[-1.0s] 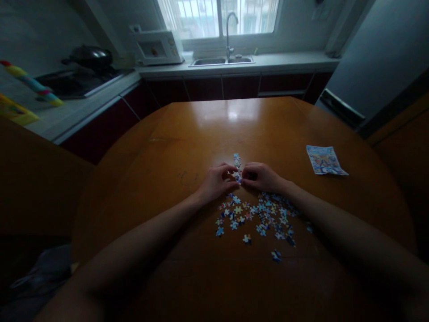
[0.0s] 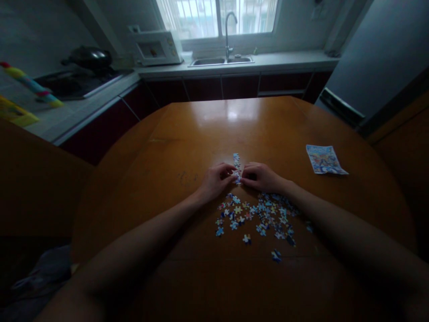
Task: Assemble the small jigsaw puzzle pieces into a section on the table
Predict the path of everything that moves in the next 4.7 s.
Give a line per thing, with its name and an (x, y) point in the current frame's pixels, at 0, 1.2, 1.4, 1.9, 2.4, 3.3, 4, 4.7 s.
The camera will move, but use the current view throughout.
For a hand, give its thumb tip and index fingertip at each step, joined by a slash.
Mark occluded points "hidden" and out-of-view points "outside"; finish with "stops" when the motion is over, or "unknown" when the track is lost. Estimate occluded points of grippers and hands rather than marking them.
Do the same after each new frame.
dark blue and purple jigsaw piece: (235, 174) (233, 177) (231, 193) (229, 193) (231, 193) (228, 197) stops
left hand: (236, 177)/(237, 171) (235, 177)/(235, 181) (232, 193)/(233, 192) (230, 198)/(232, 196) (231, 190)/(232, 190) (229, 195)/(229, 195) (235, 180)/(227, 186) (234, 177)/(226, 184)
right hand: (241, 181)/(246, 183) (242, 179)/(246, 182) (242, 179)/(247, 182) (241, 178)/(246, 182) (242, 178)/(246, 181) (241, 178)/(245, 181) (254, 151)/(257, 157) (254, 151)/(257, 157)

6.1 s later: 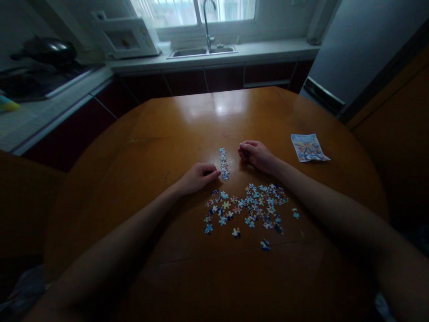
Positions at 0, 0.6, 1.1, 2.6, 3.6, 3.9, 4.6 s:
blue and white jigsaw piece: hidden hidden hidden (224, 171) (224, 173) (224, 173) (226, 181)
left hand: (221, 173)/(214, 182) (252, 217)/(254, 217) (248, 216)/(255, 214) (223, 174)/(223, 173) (224, 177)/(222, 174) (224, 177)/(223, 175) (227, 184)/(222, 181)
right hand: (238, 145)/(242, 150) (237, 145)/(241, 151) (238, 145)/(241, 150) (228, 174)/(228, 175) (228, 176)/(227, 175) (227, 178)/(225, 176) (229, 184)/(230, 182)

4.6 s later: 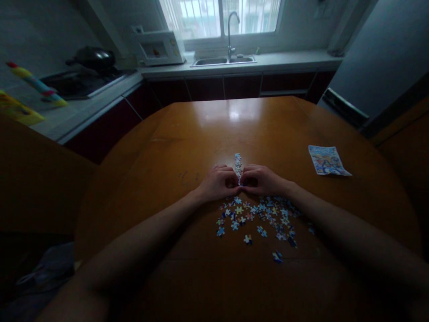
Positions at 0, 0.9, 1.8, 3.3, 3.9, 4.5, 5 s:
left hand: (241, 188)/(236, 185) (238, 183)/(237, 184) (239, 183)/(237, 184) (238, 179)/(238, 182) (241, 187)/(237, 183) (242, 185)/(237, 182) (240, 182)/(238, 182)
right hand: (243, 189)/(244, 187) (244, 189)/(244, 189) (244, 189)/(243, 191) (249, 185)/(242, 191) (251, 175)/(244, 179) stops

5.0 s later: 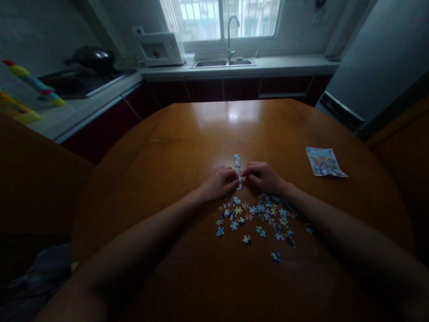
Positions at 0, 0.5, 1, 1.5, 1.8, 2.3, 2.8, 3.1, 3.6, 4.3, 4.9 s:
light blue jigsaw piece: hidden hidden hidden hidden hidden hidden hidden (263, 191) (247, 171) (240, 173) (240, 173)
left hand: (239, 182)/(237, 183) (242, 186)/(237, 183) (240, 184)/(237, 183) (240, 184)/(237, 184) (240, 183)/(236, 183) (240, 183)/(237, 183) (239, 180)/(236, 183) (238, 180)/(236, 182) (237, 175)/(236, 167) (240, 176)/(239, 171) (239, 175)/(239, 172)
right hand: (250, 176)/(243, 179) (250, 176)/(243, 180) (250, 177)/(243, 180) (250, 176)/(243, 179) (252, 170)/(244, 172) (254, 163)/(248, 164) (276, 193)/(273, 194) (275, 194)/(270, 196) (248, 172)/(246, 170) (240, 177)/(244, 173) (240, 177)/(241, 172)

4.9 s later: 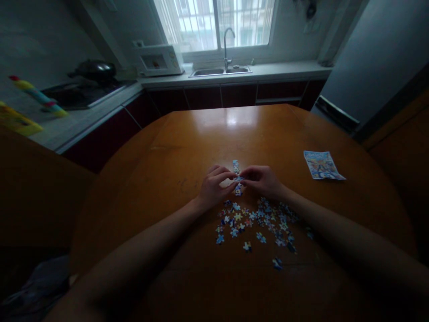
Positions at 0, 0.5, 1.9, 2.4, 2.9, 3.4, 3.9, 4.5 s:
light blue jigsaw piece: (239, 179) (246, 171) (240, 161) stops
left hand: (238, 182)/(238, 178) (235, 181)/(239, 167) stops
right hand: (240, 184)/(240, 178) (244, 173)/(244, 170) (240, 162)/(240, 161) (241, 163)/(240, 161) (245, 159)/(239, 160) (244, 161)/(239, 161) (248, 156)/(242, 158) (243, 161)/(239, 162)

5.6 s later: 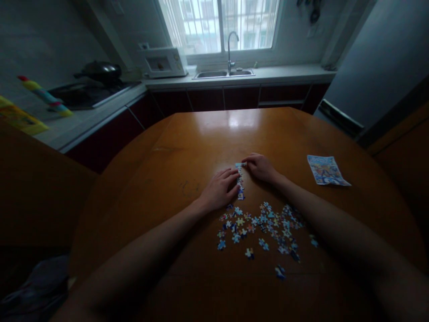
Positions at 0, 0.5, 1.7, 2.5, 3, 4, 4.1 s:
pale blue patterned jigsaw piece: (255, 221) (255, 221) (254, 220) (235, 180) (234, 174) (238, 168) (243, 161)
left hand: (240, 186)/(243, 175) (239, 185)/(242, 177) (257, 228)/(257, 219) (237, 178)/(237, 177) (233, 174)/(233, 171) (229, 171)/(232, 168) (229, 175)/(233, 169)
right hand: (247, 162)/(241, 163) (249, 161)/(243, 162) (248, 162)/(243, 164) (250, 162)/(244, 163) (238, 177)/(237, 179) (241, 171)/(238, 172) (246, 164)/(244, 165)

